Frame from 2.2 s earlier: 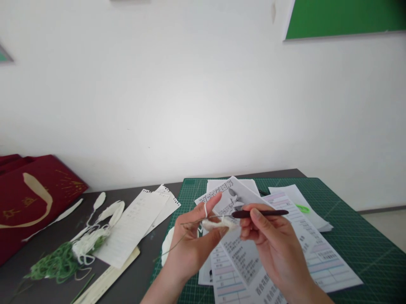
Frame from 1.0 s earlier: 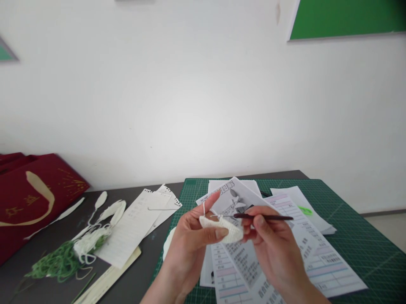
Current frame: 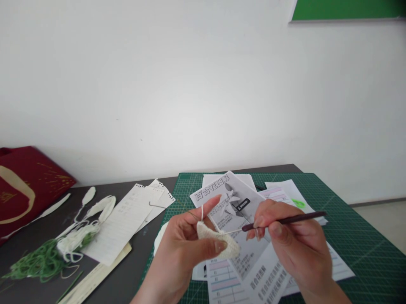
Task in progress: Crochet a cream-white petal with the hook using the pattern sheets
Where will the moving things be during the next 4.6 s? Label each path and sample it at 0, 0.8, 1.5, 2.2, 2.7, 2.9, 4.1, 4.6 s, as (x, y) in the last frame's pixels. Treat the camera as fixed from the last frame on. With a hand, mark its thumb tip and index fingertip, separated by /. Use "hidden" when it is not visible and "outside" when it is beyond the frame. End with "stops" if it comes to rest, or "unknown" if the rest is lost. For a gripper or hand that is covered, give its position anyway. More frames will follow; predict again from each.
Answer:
dark maroon crochet hook: (276, 222) (235, 251) (233, 252) (280, 258) (254, 207) (251, 210) (275, 232) (292, 257)
cream-white crocheted petal with wire: (218, 239) (210, 221) (214, 221) (214, 217) (215, 221) (217, 222) (213, 237) (213, 254)
left hand: (232, 242)/(223, 201) (217, 222)/(206, 189) (221, 219)/(208, 186) (221, 220)/(221, 208) (221, 226)/(217, 195) (220, 225)/(220, 197) (213, 239)/(215, 193) (212, 260)/(223, 208)
right hand: (272, 225)/(261, 226) (236, 267)/(217, 259) (240, 265)/(223, 263) (258, 248)/(247, 244) (253, 200)/(247, 204) (251, 203)/(242, 204) (270, 234)/(263, 230) (275, 258)/(268, 259)

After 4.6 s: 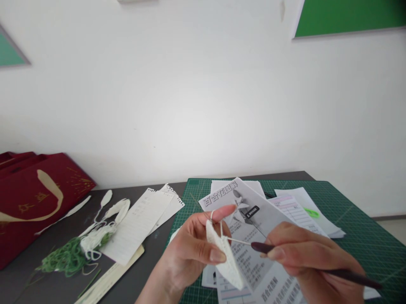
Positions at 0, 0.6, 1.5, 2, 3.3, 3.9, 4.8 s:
dark maroon crochet hook: (301, 261) (299, 253) (284, 238) (287, 238) (265, 221) (273, 237) (277, 224)
cream-white crocheted petal with wire: (224, 255) (224, 263) (226, 255) (223, 264) (220, 221) (223, 229) (220, 247)
left hand: (223, 261)/(233, 212) (226, 272)/(236, 219) (229, 263)/(230, 209) (222, 276)/(232, 214) (231, 219)/(217, 193) (224, 225)/(221, 191) (226, 252)/(226, 203)
right hand: (285, 263)/(277, 261) (291, 259)/(282, 258) (280, 242)/(277, 234) (285, 244)/(281, 240) (256, 220)/(250, 213) (261, 237)/(258, 234) (275, 222)/(270, 221)

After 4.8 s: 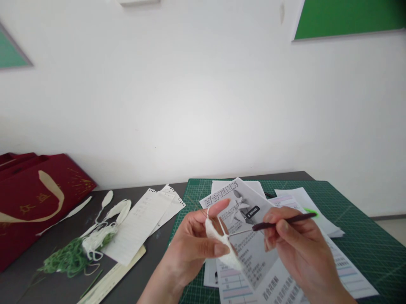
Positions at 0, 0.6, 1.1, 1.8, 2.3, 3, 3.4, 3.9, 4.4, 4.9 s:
dark maroon crochet hook: (278, 223) (266, 217) (266, 258) (258, 214) (281, 228) (293, 240) (293, 247) (289, 255) (285, 262) (262, 213)
cream-white crocheted petal with wire: (223, 246) (225, 224) (221, 225) (227, 234) (230, 244) (228, 240) (227, 241) (220, 230) (224, 223) (231, 230)
left hand: (228, 251)/(227, 203) (233, 226)/(226, 198) (233, 221)/(213, 188) (232, 229)/(222, 197) (239, 238)/(226, 203) (241, 234)/(224, 200) (241, 234)/(224, 200) (231, 226)/(208, 197) (231, 222)/(207, 193) (238, 226)/(221, 192)
right hand: (276, 221)/(271, 220) (262, 214)/(255, 211) (255, 249)/(242, 239) (257, 212)/(252, 214) (279, 229)/(269, 232) (285, 241)/(273, 238) (284, 250)/(273, 247) unknown

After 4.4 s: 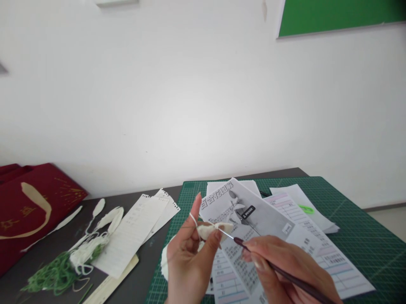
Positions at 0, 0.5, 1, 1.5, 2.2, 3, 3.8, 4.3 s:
dark maroon crochet hook: (276, 269) (253, 216) (260, 224) (262, 215) (254, 265) (255, 227) (253, 218) (253, 220)
cream-white crocheted petal with wire: (214, 229) (221, 236) (216, 232) (220, 236) (215, 228) (215, 232) (227, 235) (227, 239)
left hand: (221, 227)/(197, 198) (227, 232)/(211, 196) (219, 227)/(196, 197) (229, 233)/(201, 195) (222, 224)/(201, 195) (218, 225)/(192, 193) (207, 213)/(207, 198) (206, 215)/(210, 198)
right hand: (258, 256)/(248, 248) (249, 211)/(242, 213) (251, 222)/(246, 219) (255, 206)/(252, 215) (240, 257)/(230, 241) (244, 229)/(242, 224) (243, 224)/(247, 215) (243, 226)/(249, 220)

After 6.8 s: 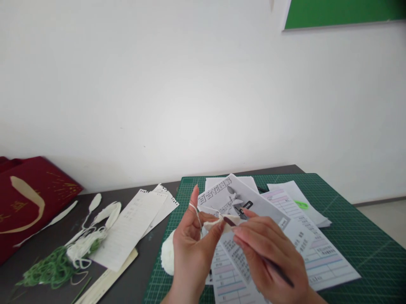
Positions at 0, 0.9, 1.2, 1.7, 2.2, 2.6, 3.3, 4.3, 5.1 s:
dark maroon crochet hook: (254, 247) (248, 211) (254, 213) (265, 212) (272, 217) (279, 224) (236, 255) (237, 245) (279, 219)
cream-white crocheted petal with wire: (219, 225) (226, 237) (230, 245) (233, 252) (232, 251) (229, 248) (213, 223) (217, 217) (227, 233)
left hand: (224, 218)/(192, 189) (229, 230)/(207, 193) (234, 234)/(212, 195) (237, 242)/(220, 198) (237, 239)/(219, 198) (234, 238)/(218, 198) (215, 220)/(195, 192) (217, 217)/(199, 186) (229, 235)/(222, 202)
right hand: (241, 242)/(234, 232) (251, 204)/(244, 210) (257, 205)/(252, 212) (268, 205)/(263, 215) (277, 212)/(269, 220) (279, 224)/(267, 227) (236, 265)/(224, 262) (238, 259)/(228, 253) (277, 214)/(269, 219)

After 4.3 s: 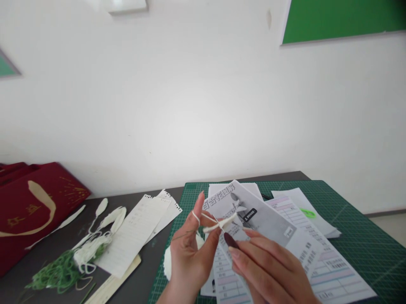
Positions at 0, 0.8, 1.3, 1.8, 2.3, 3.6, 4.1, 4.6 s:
dark maroon crochet hook: (240, 253) (282, 227) (262, 224) (266, 262) (266, 233) (263, 234) (266, 234) (274, 240)
cream-white crocheted petal with wire: (220, 224) (230, 240) (224, 229) (224, 235) (223, 242) (217, 245) (217, 252) (214, 265)
left hand: (220, 223)/(203, 192) (232, 243)/(225, 209) (227, 233)/(217, 209) (224, 237)/(216, 201) (221, 242)/(218, 204) (225, 241)/(216, 203) (221, 249)/(217, 207) (219, 270)/(223, 216)
right hand: (241, 267)/(231, 261) (279, 222)/(271, 227) (255, 219)/(248, 219) (250, 256)/(237, 248) (258, 235)/(252, 228) (258, 236)/(253, 229) (262, 235)/(258, 228) (270, 247)/(264, 244)

